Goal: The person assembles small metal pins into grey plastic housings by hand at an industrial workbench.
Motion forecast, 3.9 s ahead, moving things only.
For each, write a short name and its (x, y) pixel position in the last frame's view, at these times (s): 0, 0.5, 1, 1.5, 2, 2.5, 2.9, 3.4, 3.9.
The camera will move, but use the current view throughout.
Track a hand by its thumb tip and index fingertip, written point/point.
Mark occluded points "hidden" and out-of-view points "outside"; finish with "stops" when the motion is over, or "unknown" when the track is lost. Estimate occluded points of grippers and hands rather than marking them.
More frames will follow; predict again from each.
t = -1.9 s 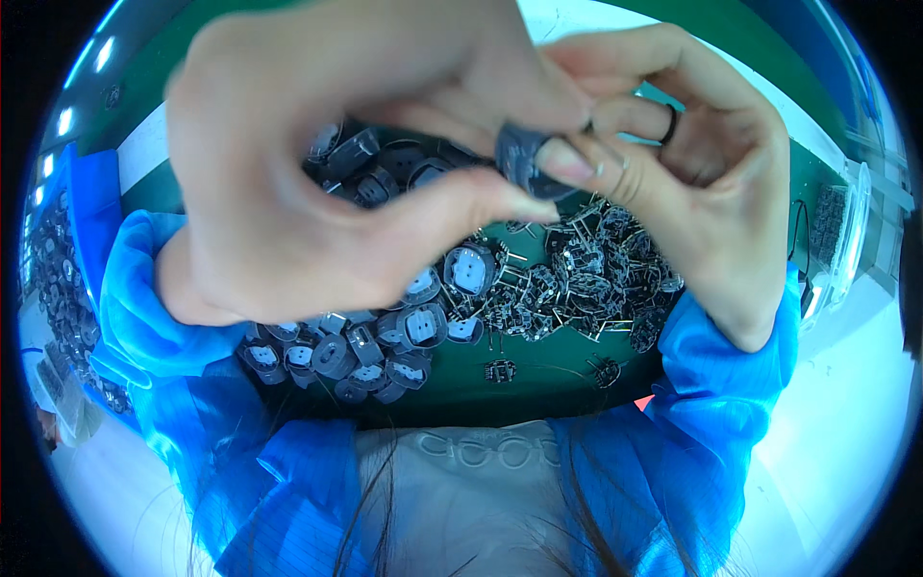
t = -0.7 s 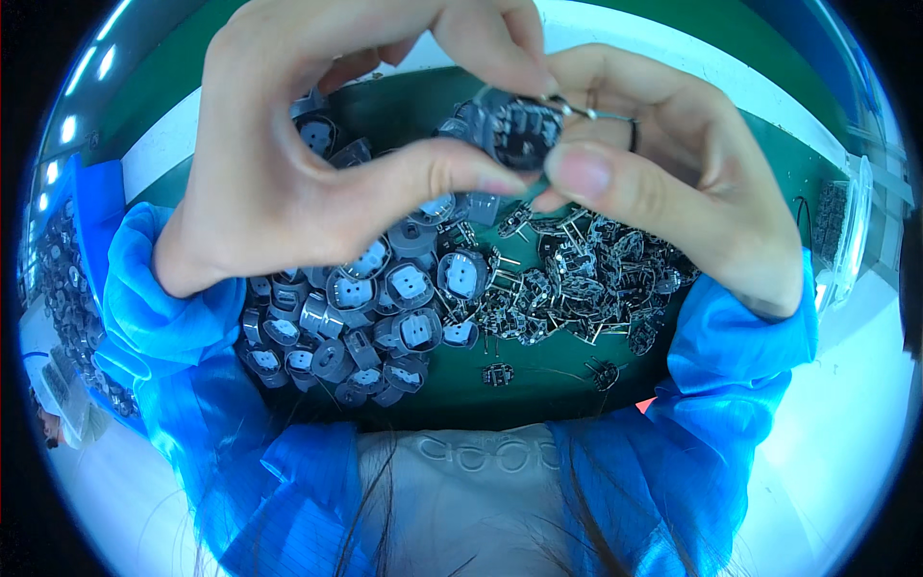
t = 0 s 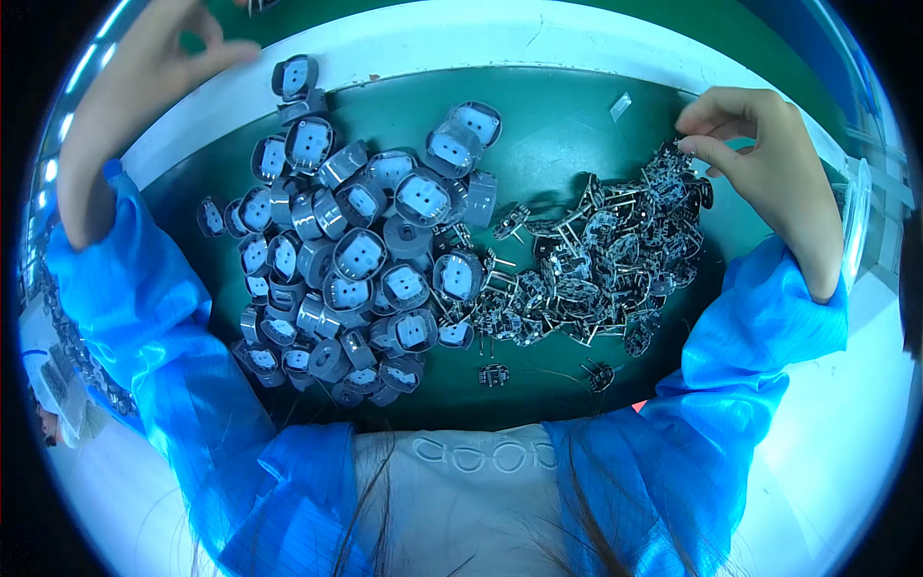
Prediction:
grey plastic housing: (294, 76) (361, 64) (459, 75) (518, 95) (522, 121) (545, 110) (558, 123) (529, 134) (533, 124)
black circuit board with metal pins: (672, 153) (589, 100) (592, 108) (582, 113) (545, 125) (572, 113) (579, 127) (542, 134) (563, 129)
left hand: (244, 37)/outside (340, 100)/(412, 39) (457, 122)/(479, 35) (505, 142)/(507, 62) (496, 175)/(510, 81) (495, 160)/(501, 68) (494, 178)/(499, 74) (489, 183)/(499, 93) (482, 173)/(546, 92)
right hand: (684, 139)/(687, 119) (614, 83)/(601, 58) (609, 108)/(572, 89) (591, 107)/(554, 54) (588, 116)/(571, 75) (592, 100)/(596, 71) (605, 113)/(618, 72) (587, 123)/(565, 87) (568, 143)/(538, 57)

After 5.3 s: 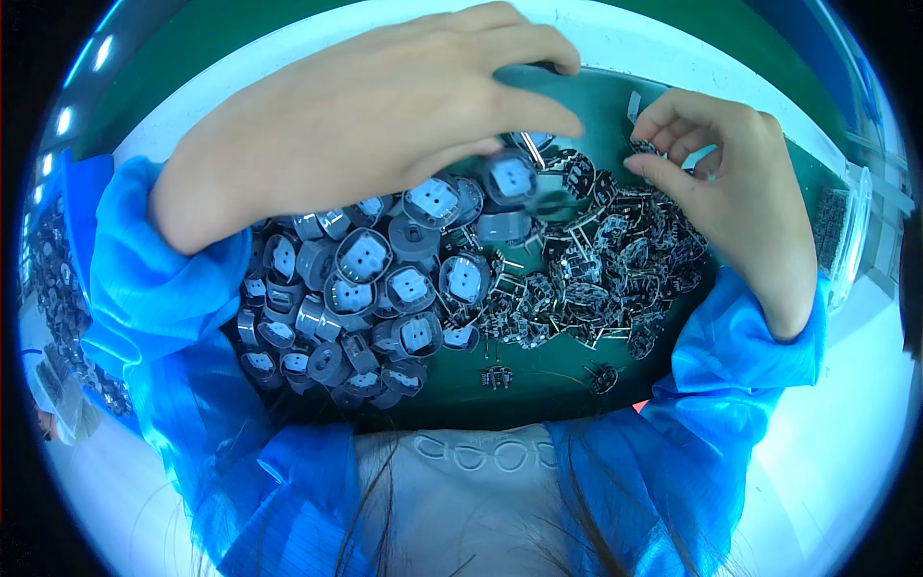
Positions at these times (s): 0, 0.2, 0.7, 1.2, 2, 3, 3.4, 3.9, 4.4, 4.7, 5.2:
grey plastic housing: (534, 140) (497, 95) (552, 107) (546, 127) (575, 139) hidden hidden hidden hidden hidden (204, 2)
black circuit board with metal pins: (648, 150) (646, 132) (614, 134) (566, 135) (599, 141) hidden hidden hidden hidden hidden hidden
grey plastic housing: (509, 177) (509, 177) (509, 177) (509, 177) (509, 177) (509, 177) (509, 177) (494, 133) (612, 86) (597, 95) (587, 53)
black circuit board with metal pins: hidden hidden hidden hidden hidden hidden (660, 92) (628, 131) (654, 68) (793, 60) (631, 159)
left hand: (470, 121)/(559, 119) (464, 129)/(530, 86) (514, 159)/(550, 81) (516, 167)/(540, 95) (531, 203)/(541, 86) outside (454, 151)/(495, 71) (481, 168)/(554, 85) (487, 177)/(528, 46) (578, 129)/(641, 77) (585, 127)/(611, 62)
right hand: (638, 162)/(651, 133) (643, 136)/(661, 124) (628, 164)/(636, 108) (611, 127)/(650, 81) (607, 121)/(687, 32) (583, 168)/(585, 100) (675, 136)/(631, 101) (631, 127)/(633, 98) (672, 89)/(656, 54) (765, 76)/(739, 39) (652, 129)/(650, 93)

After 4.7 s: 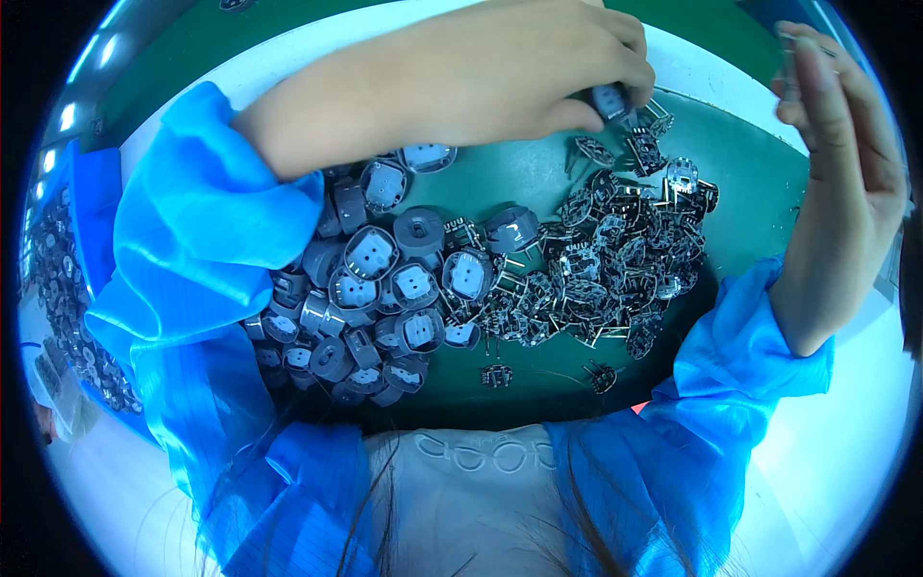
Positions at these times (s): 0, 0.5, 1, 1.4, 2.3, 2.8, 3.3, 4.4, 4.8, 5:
grey plastic housing: (610, 100) (608, 56) (574, 104) (568, 121) (581, 134) (566, 143) (557, 153) (356, 23) (298, 1) (298, 1)
black circuit board with metal pins: (789, 69) (641, 154) (609, 132) (577, 129) (596, 143) (579, 152) (569, 162) hidden hidden hidden
grey plastic housing: hidden hidden hidden hidden hidden hidden hidden (452, 128) (466, 127) (484, 113)
black circuit board with metal pins: hidden hidden hidden hidden hidden hidden hidden (659, 122) (660, 93) (603, 116)
left hand: (591, 130)/(650, 85) (600, 125)/(625, 68) (573, 154)/(575, 76) (568, 169)/(550, 95) (539, 178)/(532, 87) (521, 204)/(535, 94) (525, 194)/(566, 135) outside (448, 160)/(486, 101) (500, 161)/(500, 73)
right hand: (762, 84)/(741, 52) (660, 127)/(659, 97) (636, 125)/(644, 88) (603, 121)/(616, 86) (590, 129)/(609, 93) (600, 163)/(613, 92) (557, 165)/(558, 126) (674, 134)/(666, 98) (629, 87)/(618, 47) (612, 96)/(592, 42)

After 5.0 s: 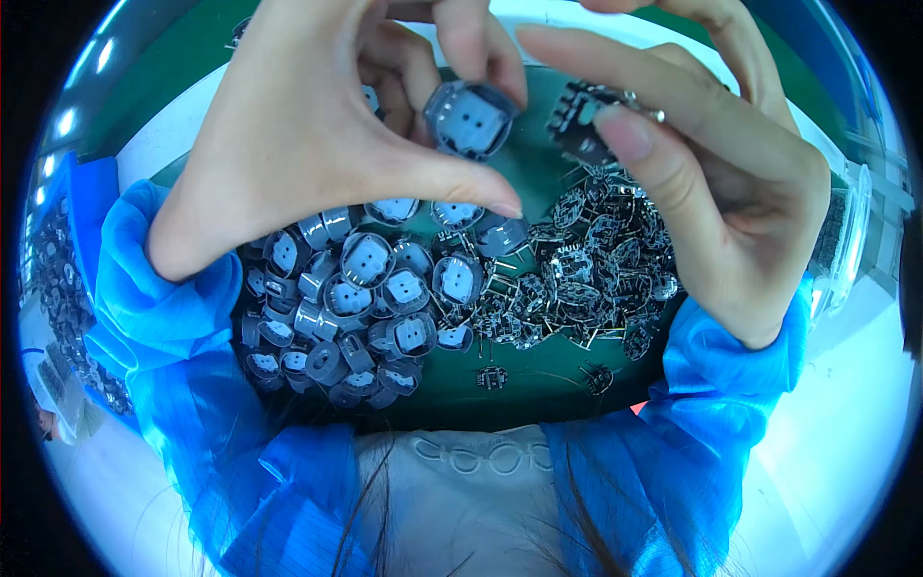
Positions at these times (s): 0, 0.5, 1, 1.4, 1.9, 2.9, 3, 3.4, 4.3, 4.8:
grey plastic housing: (469, 118) (553, 109) (540, 102) (536, 124) (526, 140) (519, 10) hidden hidden hidden (177, 120)
black circuit board with metal pins: (588, 123) (573, 96) (561, 108) (555, 125) (549, 140) hidden hidden hidden hidden hidden
grey plastic housing: hidden hidden hidden hidden hidden (458, 132) (458, 132) (458, 132) (508, 89) (523, 131)
black circuit board with metal pins: hidden hidden hidden hidden hidden (606, 148) (606, 148) (599, 143) (547, 124) (536, 132)
left hand: (482, 172)/(479, 77) (515, 156)/(512, 78) (473, 141)/(504, 50) (479, 152)/(498, 76) (479, 157)/(509, 91) (410, 35)/outside outside (432, 72)/(486, 5) (465, 139)/(497, 70) (481, 179)/(494, 112)
right hand: (598, 101)/(574, 41) (612, 93)/(621, 50) (610, 96)/(610, 69) (602, 110)/(590, 89) (535, 126)/(512, 105) (583, 74)/(574, 34) (637, 100)/(637, 72) (601, 157)/(586, 117) (562, 113)/(565, 87) (565, 120)/(553, 95)

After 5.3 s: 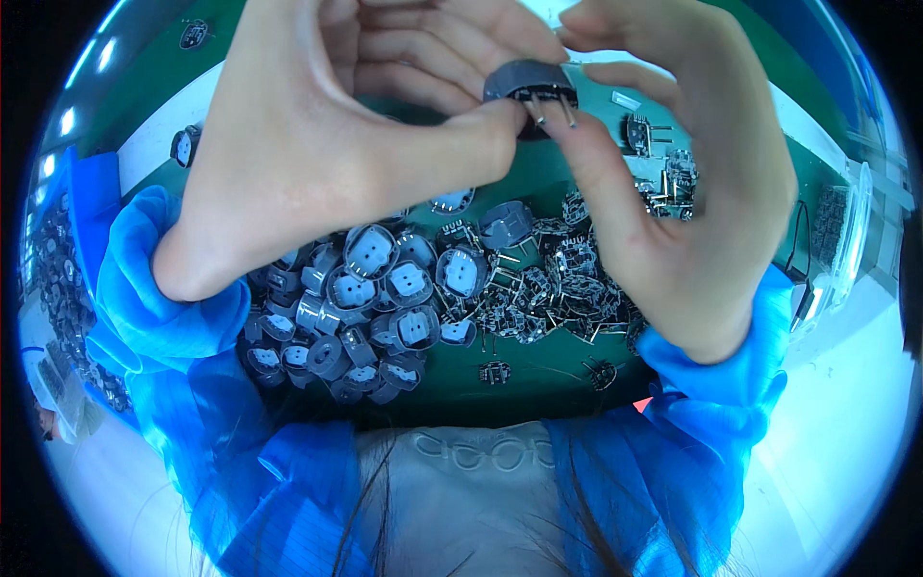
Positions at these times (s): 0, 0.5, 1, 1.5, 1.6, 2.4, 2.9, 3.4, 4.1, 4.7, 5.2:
grey plastic housing: (529, 92) (510, 58) (404, 41) (316, 42) (316, 42) (316, 42) (316, 42) (316, 42) (316, 42) (316, 42) hidden
grey plastic housing: hidden hidden hidden (495, 133) (495, 133) (541, 137) (564, 147) (576, 157) outside (165, 98) (165, 98)
black circuit board with metal pins: (637, 136) (637, 136) (624, 176) (580, 187) (575, 151) (615, 102) (577, 151) (573, 128) hidden hidden hidden
grey plastic housing: hidden hidden hidden hidden hidden hidden hidden (483, 154) (483, 154) (536, 124) (561, 128)
black circuit board with metal pins: hidden hidden hidden hidden hidden hidden hidden (571, 191) (569, 171) (575, 154) (578, 144)
left hand: (479, 133)/(498, 56) (491, 48)/(484, 20) (382, 110)/(413, 66) (505, 83)/(481, 65) (475, 51)/(465, 24) (519, 158)/(557, 103) (539, 170)/(554, 118) (522, 126)/(546, 82) outside (502, 149)/(544, 96) (517, 158)/(556, 97)
right hand: (564, 82)/(569, 6) (632, 97)/(628, 54) (627, 182)/(633, 160) (596, 158)/(586, 147) (598, 133)/(584, 119) (633, 88)/(634, 51) (594, 122)/(595, 93) (604, 111)/(585, 51) (585, 147)/(592, 130) (580, 119)/(571, 90) (598, 112)/(604, 89)

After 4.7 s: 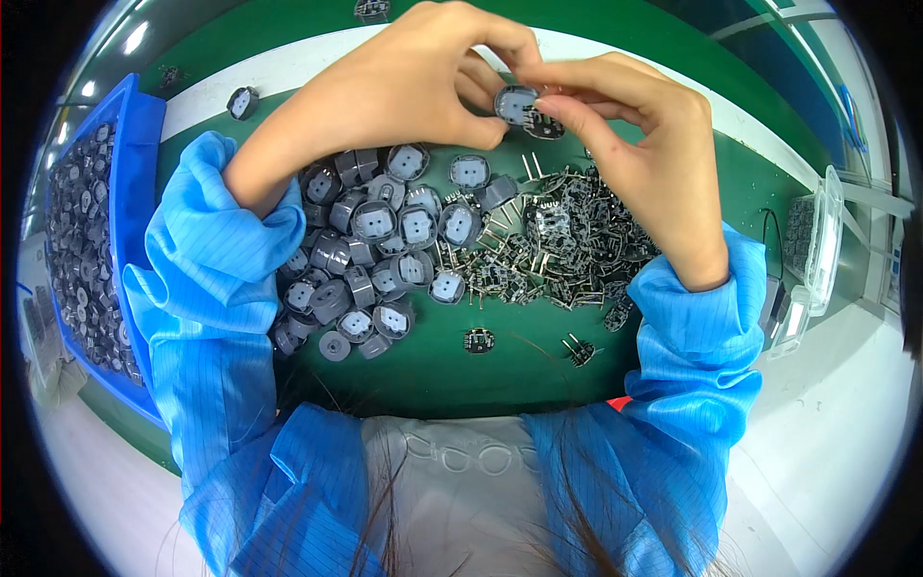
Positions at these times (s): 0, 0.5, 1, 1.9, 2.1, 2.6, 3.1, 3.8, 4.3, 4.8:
grey plastic housing: (516, 104) (533, 101) (547, 108) hidden hidden hidden (234, 27) stops
grey plastic housing: (469, 173) (469, 173) (469, 173) (469, 173) (469, 173) (471, 150) (542, 90) (549, 94) (541, 82) hidden
black circuit board with metal pins: (537, 179) (537, 179) (537, 179) (529, 175) (535, 180) (564, 120) (556, 96) (561, 99) (551, 90) hidden
left hand: (491, 128)/(525, 89) (501, 132)/(533, 89) (511, 102)/(527, 75) outside (414, 14)/outside (458, 167)/(498, 124) (541, 122)/(556, 71) (518, 111)/(534, 73) (530, 91)/(540, 57) outside
right hand: (549, 98)/(541, 75) (560, 88)/(560, 65) (559, 85)/(544, 53) (541, 173)/(544, 151) (539, 181)/(538, 167) (559, 112)/(556, 92) (570, 92)/(570, 66) (582, 85)/(588, 71) (555, 88)/(560, 52) (565, 160)/(539, 134)

